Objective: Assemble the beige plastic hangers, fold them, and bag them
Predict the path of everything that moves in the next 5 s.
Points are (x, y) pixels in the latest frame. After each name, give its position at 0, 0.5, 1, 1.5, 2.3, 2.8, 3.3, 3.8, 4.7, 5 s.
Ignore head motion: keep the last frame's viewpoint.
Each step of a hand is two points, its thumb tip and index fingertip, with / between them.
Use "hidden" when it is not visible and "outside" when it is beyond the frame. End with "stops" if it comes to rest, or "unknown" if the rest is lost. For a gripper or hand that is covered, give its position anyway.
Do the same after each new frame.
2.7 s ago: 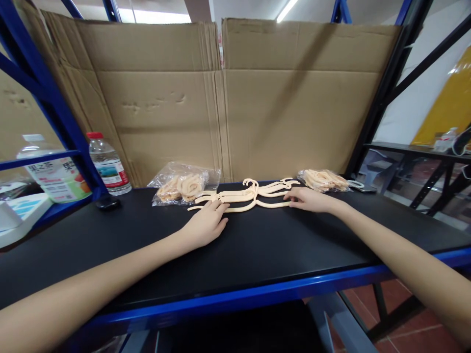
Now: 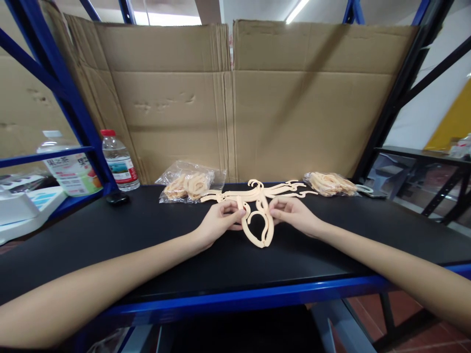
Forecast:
beige folding plastic hanger: (258, 225) (255, 222) (251, 226) (250, 228) (250, 239) (249, 238) (248, 232) (246, 228) stops
left hand: (249, 211)/(246, 211) (249, 210)/(245, 205) (250, 210)/(245, 210) (250, 211)/(247, 208) (248, 252)/(259, 221) (241, 260)/(257, 222) (239, 232)/(252, 229) (227, 223)/(253, 224) (223, 211)/(236, 205) (218, 207)/(225, 197)
right hand: (269, 212)/(271, 213) (269, 228)/(251, 216) (268, 235)/(250, 218) (266, 237)/(248, 218) (269, 224)/(256, 213) (270, 220)/(260, 214) (270, 219)/(262, 216) (276, 207)/(269, 206) (289, 198)/(284, 195) (290, 195)/(288, 197)

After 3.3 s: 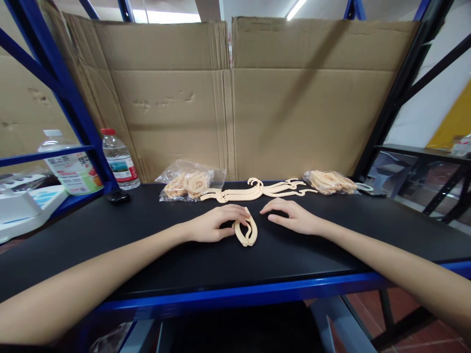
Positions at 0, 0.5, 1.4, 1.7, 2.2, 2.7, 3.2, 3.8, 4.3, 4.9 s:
beige folding plastic hanger: hidden (258, 193) (259, 192) (261, 189) (276, 164) (252, 186) (253, 185) (252, 187) (258, 216) (259, 221)
left hand: (238, 230)/(252, 227) (227, 221)/(252, 222) (223, 209)/(235, 203) (218, 205)/(224, 195) (226, 199)/(223, 192) (235, 206)/(235, 190) (232, 201)/(233, 195) (229, 195)/(222, 186) (248, 208)/(245, 203) (252, 214)/(250, 207)
right hand: (269, 217)/(261, 214) (275, 205)/(269, 204) (288, 196)/(284, 194) (290, 193)/(288, 195) (301, 175)/(299, 175) (285, 192)/(277, 191) (291, 187)/(288, 189) (287, 191)/(283, 185) (272, 208)/(275, 203) (267, 230)/(254, 223)

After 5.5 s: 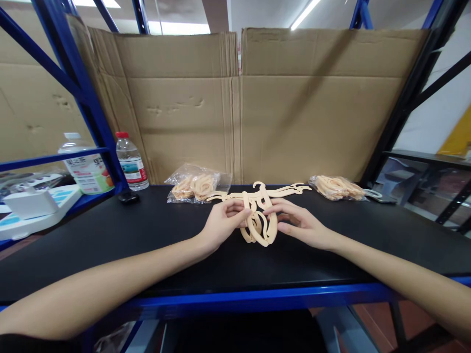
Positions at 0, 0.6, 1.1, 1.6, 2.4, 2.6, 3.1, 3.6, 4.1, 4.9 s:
beige folding plastic hanger: (261, 222) (272, 221) (269, 225) stops
beige folding plastic hanger: (263, 192) (263, 192) (263, 192) (263, 192) (264, 198) (267, 200) (284, 172) (261, 192) (262, 193) (258, 190)
left hand: (255, 211)/(252, 207) (258, 243)/(265, 223) (259, 247)/(264, 227) (233, 206)/(236, 205) (229, 211)/(236, 209) (229, 210)/(236, 207) (237, 207)/(236, 200) (240, 209)/(245, 200) (239, 207)/(241, 203) (239, 204)/(239, 201)
right hand: (278, 226)/(264, 216) (274, 221)/(264, 215) (270, 236)/(260, 219) (296, 196)/(290, 191) (290, 201)/(283, 196) (290, 201)/(290, 203) (304, 184)/(303, 184) (289, 201)/(281, 201) (290, 197)/(292, 195) (291, 198)/(283, 190)

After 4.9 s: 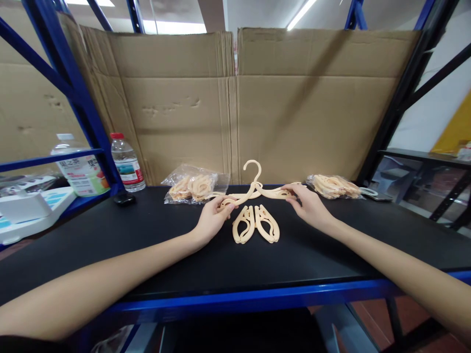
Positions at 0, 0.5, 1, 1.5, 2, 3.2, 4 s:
beige folding plastic hanger: (244, 227) (244, 227) (244, 227) (244, 227) (244, 227) (241, 216) (234, 210)
beige folding plastic hanger: (267, 225) (267, 225) (267, 225) (267, 225) (267, 225) (262, 218) (254, 212)
beige folding plastic hanger: (255, 190) (260, 213) (260, 219) (261, 224) (259, 224) (285, 222) (274, 212)
left hand: (237, 204)/(237, 201) (237, 196)/(234, 195) (252, 209)/(247, 204) (256, 215)/(254, 209) (253, 212)/(250, 208) (260, 260)/(269, 232) (248, 252)/(258, 225)
right hand: (289, 197)/(281, 190) (289, 193)/(290, 186) (277, 223)/(262, 216) (276, 240)/(256, 225) (278, 227)/(261, 212) (281, 213)/(284, 214) (268, 228)/(261, 211)

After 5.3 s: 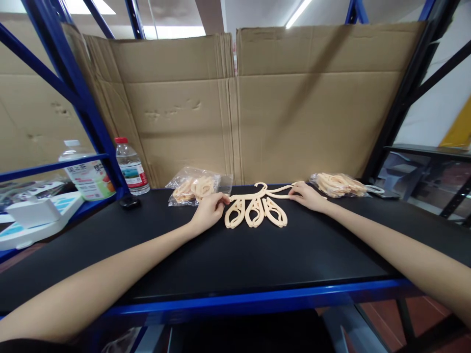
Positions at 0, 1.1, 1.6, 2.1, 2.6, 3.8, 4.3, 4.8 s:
beige folding plastic hanger: (263, 194) (261, 184) (257, 188) (254, 186) (263, 213) (262, 230) (263, 234) (293, 205)
left hand: (220, 205)/(229, 204) (241, 210)/(239, 190) (240, 203)/(237, 199) (240, 205)/(238, 201) (241, 203)/(235, 195) (258, 219)/(256, 214) (260, 222)/(257, 218) (251, 213)/(249, 208)
right hand: (290, 196)/(289, 199) (293, 193)/(288, 193) (293, 195)/(297, 196) (292, 195)/(283, 189) (291, 192)/(287, 183) (276, 233)/(264, 223) (278, 237)/(259, 220) (289, 192)/(286, 195)

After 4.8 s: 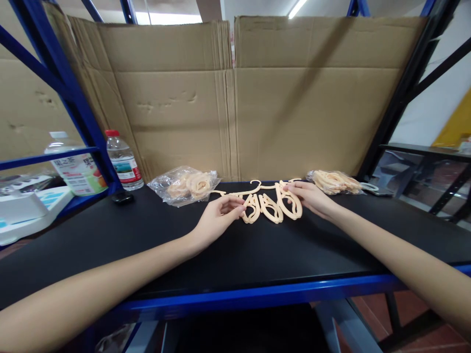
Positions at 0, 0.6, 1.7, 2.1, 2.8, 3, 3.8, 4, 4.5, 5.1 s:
beige folding plastic hanger: (289, 201) (294, 212) stops
beige folding plastic hanger: (260, 187) (260, 187) (264, 187) (269, 168) (254, 187) (255, 187) (253, 183) (252, 180) (252, 182) (257, 192)
left hand: (247, 209)/(245, 204) (244, 221)/(242, 205) (239, 209)/(239, 200) (241, 207)/(240, 200) (242, 210)/(242, 199) (241, 206)/(243, 202) (235, 199)/(235, 196) (235, 198)/(234, 195) (234, 198)/(233, 196) (231, 192)/(223, 183)
right hand: (285, 189)/(282, 192) (290, 197)/(290, 199) (289, 188)/(288, 191) (297, 180)/(297, 182) (289, 191)/(286, 193) (290, 191)/(283, 193) (292, 189)/(285, 186) (291, 189)/(284, 188) (288, 189)/(281, 189) (294, 180)/(293, 173)

